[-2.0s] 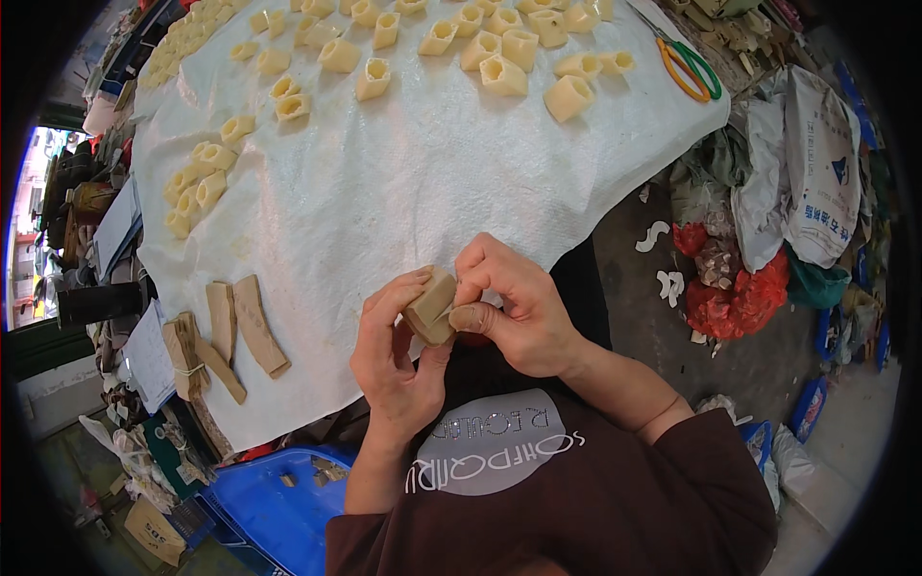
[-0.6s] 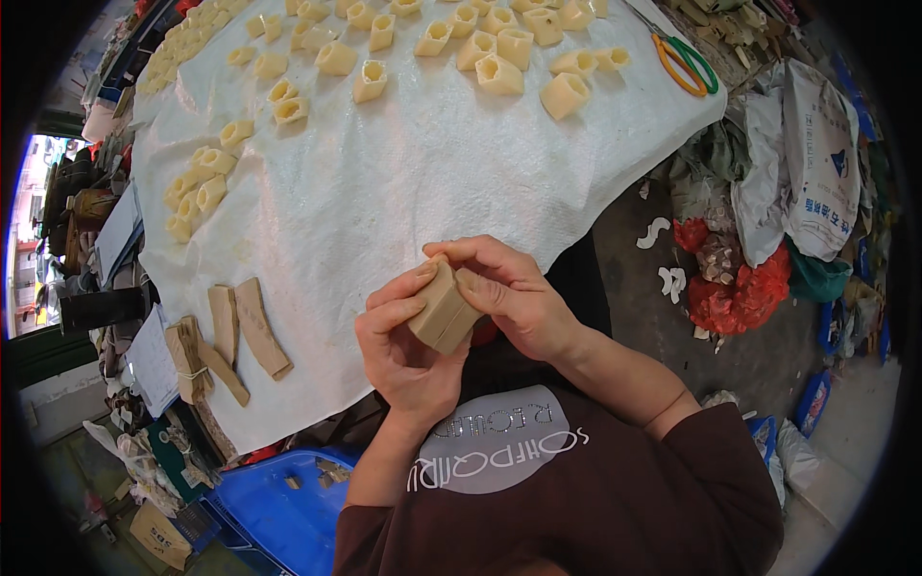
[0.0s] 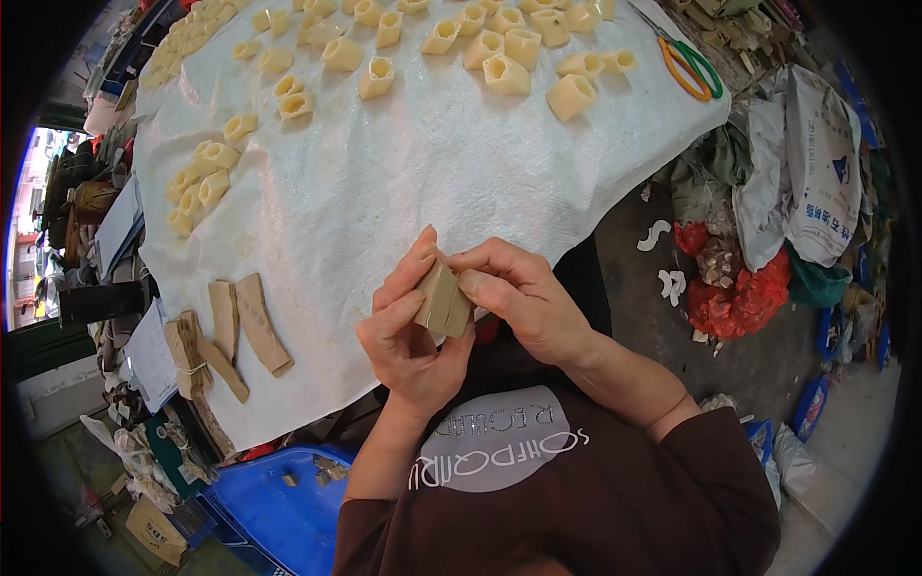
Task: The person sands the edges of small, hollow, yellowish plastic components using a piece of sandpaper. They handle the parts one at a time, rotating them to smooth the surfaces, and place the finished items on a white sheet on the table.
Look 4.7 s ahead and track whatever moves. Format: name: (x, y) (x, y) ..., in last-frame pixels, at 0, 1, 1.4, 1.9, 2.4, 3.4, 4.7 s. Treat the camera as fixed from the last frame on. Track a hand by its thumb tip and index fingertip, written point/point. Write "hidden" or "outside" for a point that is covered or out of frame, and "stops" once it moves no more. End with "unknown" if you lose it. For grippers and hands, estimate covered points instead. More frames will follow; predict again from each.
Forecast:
tan-wrapped hollow plastic block: (444, 300) (441, 291) (432, 295) (440, 302) (454, 308) (434, 315) (433, 313)
left hand: (480, 303)/(421, 297) (473, 296)/(415, 287) (452, 322)/(399, 272) (440, 346)/(416, 272) (445, 366)/(438, 244) (415, 320)/(454, 286) (391, 294)/(431, 246)
right hand: (468, 281)/(440, 271) (445, 327)/(434, 254) (474, 316)/(444, 241) (492, 304)/(449, 268) (456, 343)/(428, 291) (452, 324)/(429, 295) (450, 337)/(429, 300)

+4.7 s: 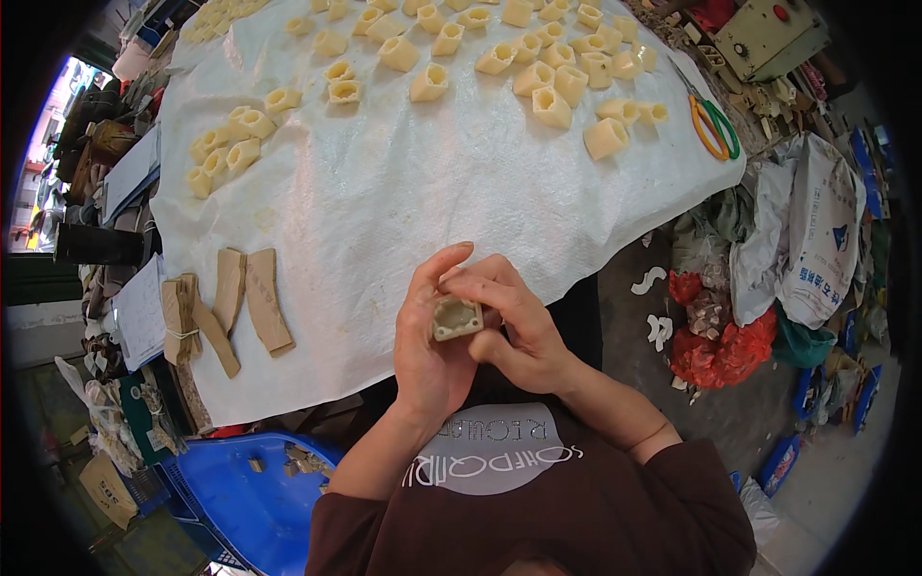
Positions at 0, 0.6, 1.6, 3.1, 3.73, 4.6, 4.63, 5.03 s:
tan-wrapped hollow plastic block: (457, 317) (472, 282) (462, 297) (494, 329) (492, 314) (264, 414) (257, 421) (297, 455)
left hand: (421, 292)/(463, 253) (404, 282)/(433, 230) (433, 294)/(464, 257) (477, 319)/(503, 293) (466, 301)/(498, 281) (266, 412)/(258, 401) (262, 419)/(253, 409) (311, 450)/(298, 446)
right hand: (466, 342)/(456, 303) (470, 329)/(447, 278) (482, 301)/(474, 279) (489, 289)/(469, 311) (509, 283)/(456, 292) (383, 329)/(356, 303) (374, 332)/(346, 309) (303, 324)/(267, 330)

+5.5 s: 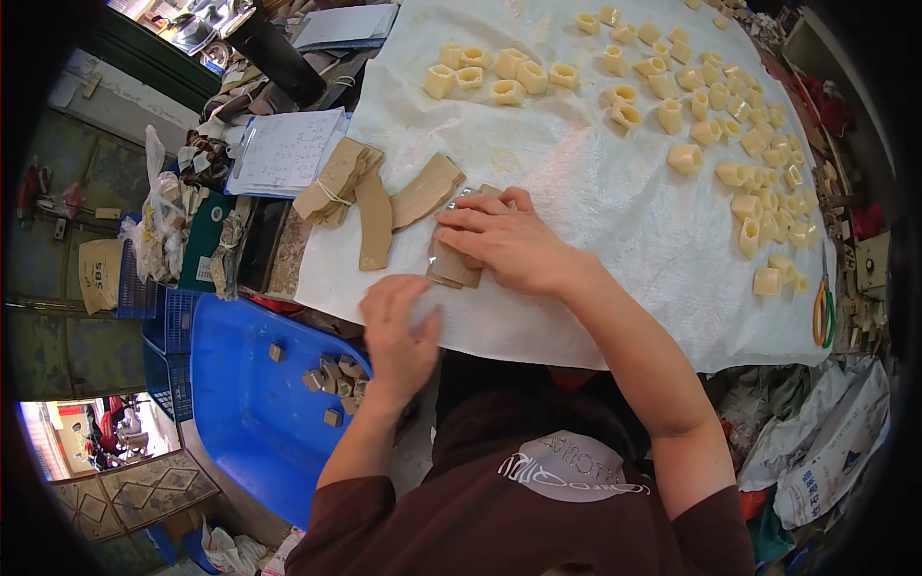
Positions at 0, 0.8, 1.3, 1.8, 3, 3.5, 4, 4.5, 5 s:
stack of curved tan sheets: (461, 242) (600, 293) (634, 290) (641, 302) (642, 308) (631, 339) (607, 275) (638, 284) (629, 291)
left hand: (431, 314)/(423, 283) (600, 295)/(613, 249) (626, 306)/(633, 247) (624, 318)/(644, 260) (625, 327)/(645, 262) (635, 322)/(657, 283) (590, 241)/(599, 216) (621, 296)/(611, 248) (489, 111)/(474, 65)
right hand: (474, 255)/(451, 239) (622, 289)/(626, 274) (638, 310)/(645, 302) (650, 321)/(649, 318) (651, 325)/(647, 323) (650, 329)/(648, 327) (692, 406)/(692, 402) (682, 359)/(696, 337) (765, 476)/(826, 438)

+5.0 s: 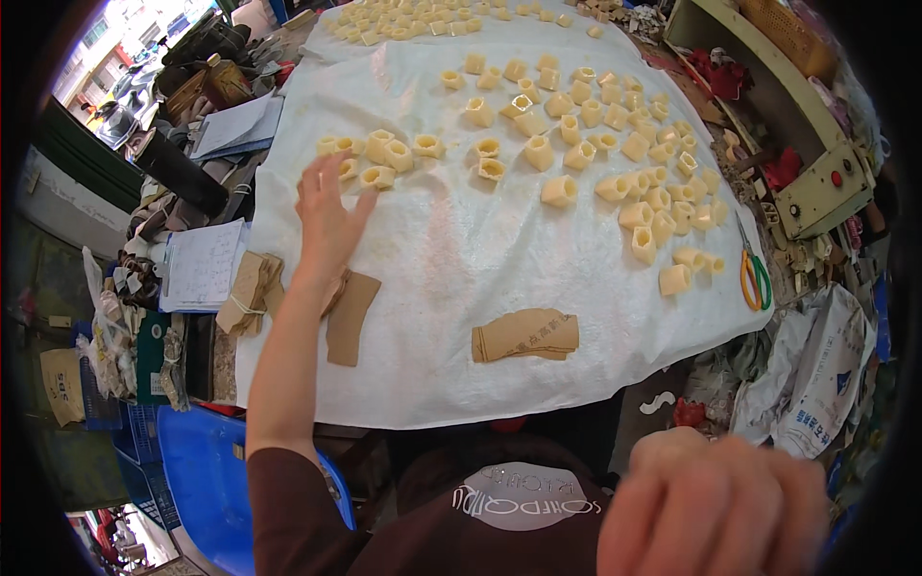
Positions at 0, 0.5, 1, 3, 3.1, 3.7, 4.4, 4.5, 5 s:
stack of curved tan sheets: (526, 336) (526, 336) (526, 336) (526, 336) (526, 336) (523, 344) (535, 366) (529, 363) (530, 355)
left hand: (371, 196)/(350, 154) (379, 156)/(371, 131) (365, 150)/(369, 138) (532, 299)/(543, 233) (533, 304)/(544, 234) (538, 292)/(538, 253) (451, 262)/(450, 224) (453, 300)/(460, 269) (489, 397)/(501, 373)
right hand: (648, 509)/(684, 484) (561, 470)/(536, 281) (379, 221)/(363, 149) (559, 254)/(573, 203) (565, 252)/(580, 202) (549, 363)/(553, 339) (551, 386)/(552, 367) (552, 380)/(550, 359) (549, 376)/(549, 357)

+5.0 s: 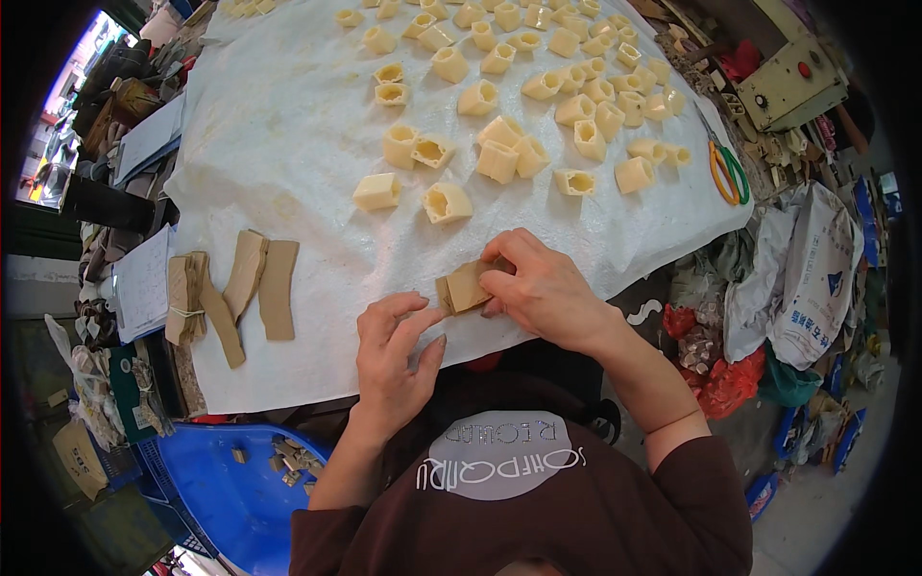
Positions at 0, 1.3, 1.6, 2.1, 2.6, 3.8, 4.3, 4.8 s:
stack of curved tan sheets: (470, 288) (471, 292) (473, 292) (504, 280) stops
single curved tan sheet: (470, 284) (472, 278) (473, 279) (610, 214) (625, 250) (506, 349) (506, 349) (513, 338)
hollow yellowish plastic block: (447, 202) (447, 202) (447, 202) (447, 202) (460, 214) (462, 346) (462, 350) (475, 345)
left hand: (436, 346)/(439, 316) (446, 343)/(454, 316) (453, 343)/(459, 317) (475, 333)/(489, 293) (435, 248)/(467, 216) (448, 343)/(471, 321) (455, 346)/(472, 325) (480, 351)/(485, 320)
right hand: (499, 307)/(493, 286) (514, 297)/(502, 288) (511, 293)/(503, 288) (614, 229)/(621, 210) (620, 256)/(628, 238) (499, 351)/(502, 342) (499, 351)/(504, 341) (507, 342)/(509, 323)

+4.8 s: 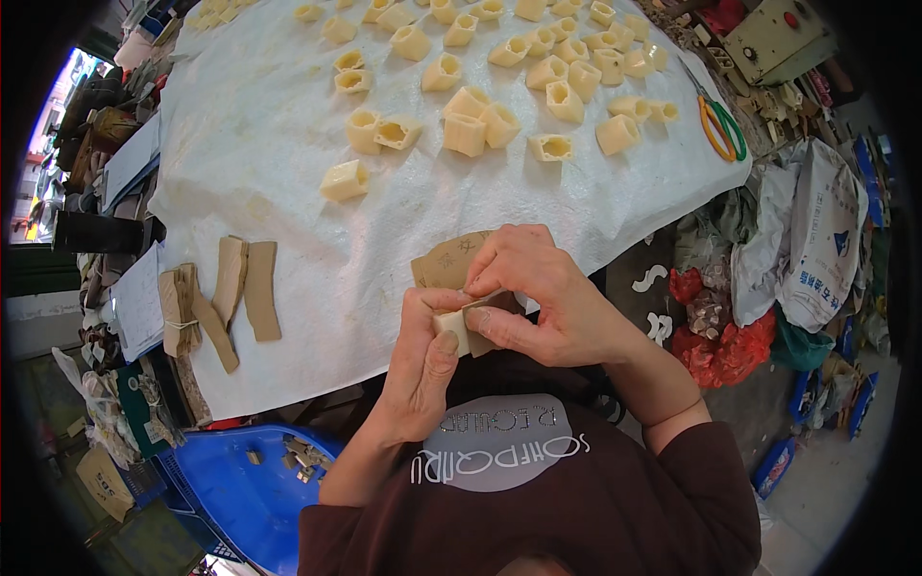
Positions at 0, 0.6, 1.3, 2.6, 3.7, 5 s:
single curved tan sheet: (491, 320) (498, 314) (483, 307) (517, 289) (512, 283) (502, 310)
hollow yellowish plastic block: (452, 330) (459, 319) (443, 304) (461, 340) (466, 302) (477, 302)
left hand: (452, 337)/(461, 302) (450, 316)/(464, 295) (439, 296)/(444, 274) (475, 370)/(464, 346) (501, 332)/(436, 274) (504, 326)/(460, 269)
right hand: (486, 324)/(486, 304) (489, 324)/(484, 297) (487, 341)/(457, 275) (503, 314)/(489, 295) (496, 293)/(504, 277) (512, 306)/(517, 293)

